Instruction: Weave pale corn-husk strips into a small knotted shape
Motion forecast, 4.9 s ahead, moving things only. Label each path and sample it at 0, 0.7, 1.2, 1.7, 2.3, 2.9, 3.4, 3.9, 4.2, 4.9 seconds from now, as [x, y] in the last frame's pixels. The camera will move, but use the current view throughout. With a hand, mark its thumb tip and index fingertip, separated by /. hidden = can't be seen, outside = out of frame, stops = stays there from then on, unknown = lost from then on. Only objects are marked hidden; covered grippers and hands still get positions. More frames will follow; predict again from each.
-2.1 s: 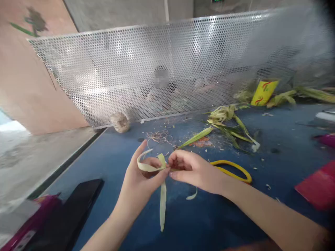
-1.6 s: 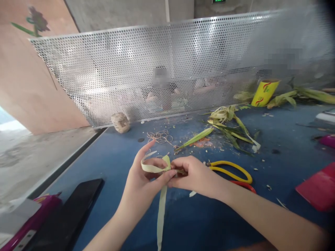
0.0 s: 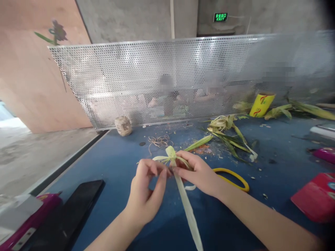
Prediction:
pale corn-husk strip knot: [172, 155] [173, 162] [173, 163] [175, 163] [170, 159] [164, 160] [165, 160] [168, 161] stops
left hand: [163, 171]/[157, 177] [175, 168]/[161, 157] [174, 169]/[159, 156] [177, 172]/[161, 165] [173, 165]/[160, 155] [169, 163]/[157, 157] [170, 163]/[158, 158] [170, 163]/[157, 153] [169, 163]/[155, 154] [171, 162]/[155, 147]
right hand: [171, 171]/[173, 168] [171, 173]/[174, 181] [172, 171]/[174, 165] [173, 164]/[175, 170] [179, 160]/[176, 160] [181, 168]/[168, 168] [173, 176]/[168, 178] [174, 164]/[171, 166] [173, 158]/[176, 161] [171, 161]/[171, 162]

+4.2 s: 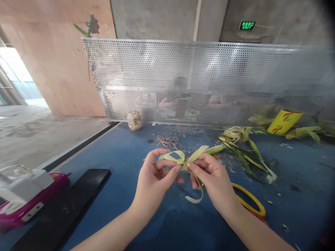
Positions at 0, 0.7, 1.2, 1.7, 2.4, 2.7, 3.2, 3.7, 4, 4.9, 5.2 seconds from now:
pale corn-husk strip knot: [182, 162] [180, 161] [181, 162] [176, 160] [179, 162] [181, 164] [182, 167] [182, 168] [184, 170] [187, 173] [191, 175]
left hand: [182, 165]/[167, 153] [184, 165]/[166, 146] [183, 164]/[165, 146] [179, 160]/[163, 151] [181, 162]/[164, 151] [184, 165]/[167, 152] [186, 170]/[171, 156] [186, 170]/[175, 161] [188, 172]/[176, 161] [192, 175]/[175, 158] [193, 180]/[178, 160]
right hand: [187, 161]/[188, 165] [184, 163]/[183, 164] [182, 167]/[179, 169] [180, 180]/[190, 190] [187, 176]/[183, 178] [189, 170]/[186, 175] [182, 175]/[181, 168] [186, 179]/[181, 162] [186, 181]/[187, 164] [188, 167]/[201, 169] [189, 158]/[201, 172]

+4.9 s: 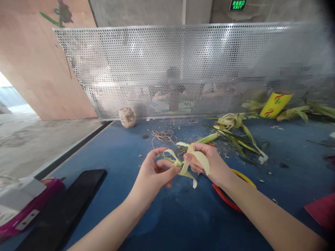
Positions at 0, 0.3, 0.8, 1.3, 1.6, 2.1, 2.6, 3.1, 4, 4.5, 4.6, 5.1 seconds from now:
pale corn-husk strip knot: [181, 165] [184, 167] [187, 170] [185, 169] [188, 173] [180, 169] [181, 171] [181, 171] [179, 165] [181, 169] [181, 171] [182, 174]
left hand: [185, 167]/[168, 152] [186, 171]/[171, 153] [189, 175]/[175, 155] [186, 170]/[175, 158] [189, 174]/[177, 158] [180, 167]/[171, 155] [180, 168]/[172, 157] [181, 169]/[170, 155] [178, 162]/[167, 151] [183, 170]/[168, 152] [182, 172]/[169, 153] [181, 178]/[170, 152]
right hand: [180, 159]/[194, 160] [181, 150]/[195, 162] [179, 151]/[192, 162] [185, 148]/[194, 155] [184, 148]/[196, 161] [185, 150]/[194, 153] [180, 168]/[182, 163] [183, 169]/[170, 164] [183, 161]/[180, 152] [182, 162]/[177, 162] [181, 165]/[178, 166] [185, 172]/[180, 170]

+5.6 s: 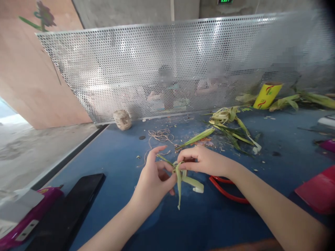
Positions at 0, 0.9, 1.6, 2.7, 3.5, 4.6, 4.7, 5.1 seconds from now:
pale corn-husk strip knot: [178, 169] [180, 165] [178, 165] [179, 166] [177, 165] stops
left hand: [178, 174]/[166, 150] [180, 162]/[161, 148] [180, 166]/[161, 142] [180, 167]/[165, 147] [174, 164]/[167, 150] [174, 166]/[167, 149] [174, 169]/[168, 149] [178, 169]/[170, 149]
right hand: [179, 169]/[180, 172] [180, 153]/[180, 167] [180, 161]/[170, 158] [176, 158]/[167, 144] [180, 161]/[183, 165] [183, 157]/[185, 160] [183, 157]/[186, 160] [182, 159]/[185, 161]

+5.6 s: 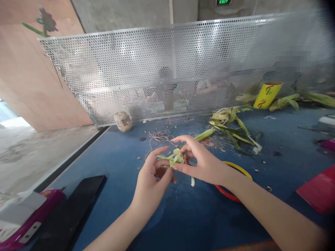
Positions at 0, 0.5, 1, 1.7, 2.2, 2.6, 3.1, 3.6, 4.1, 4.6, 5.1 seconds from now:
pale corn-husk strip knot: [177, 158] [178, 158] [184, 145] [185, 146] [183, 153] [181, 154] [178, 157] [174, 171] [172, 171] [173, 167] [171, 164]
left hand: [174, 165]/[167, 150] [173, 167]/[166, 151] [174, 166]/[164, 149] [178, 172]/[162, 145] [167, 161]/[144, 136] [163, 159]/[137, 135] [157, 164]/[147, 142] [171, 160]/[155, 138] [167, 156]/[155, 144] [149, 146]/[137, 139] [170, 156]/[150, 137]
right hand: [175, 167]/[173, 142] [173, 176]/[169, 152] [179, 154]/[179, 141] [179, 148]/[179, 143] [178, 159]/[177, 153] [177, 159]/[171, 153] [177, 161]/[171, 154] [175, 182]/[164, 151] [169, 173]/[165, 164] [170, 168]/[169, 169] [174, 173]/[170, 156]

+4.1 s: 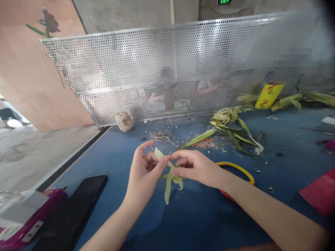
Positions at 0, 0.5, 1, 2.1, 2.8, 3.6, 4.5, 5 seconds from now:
pale corn-husk strip knot: [173, 172] [174, 167] [172, 164] [171, 166] [175, 171] [168, 161] [176, 157] [178, 151]
left hand: [168, 157]/[156, 144] [151, 146]/[138, 139] [171, 156]/[151, 137] [181, 168]/[159, 139] [177, 162]/[169, 143] [175, 160]/[157, 137] [172, 159]/[142, 131] [166, 154]/[147, 139]
right hand: [170, 173]/[166, 164] [171, 168]/[170, 170] [175, 173]/[171, 156] [182, 163]/[174, 166] [184, 158]/[177, 157] [173, 169]/[172, 171] [171, 167]/[170, 165] [174, 158]/[174, 158]

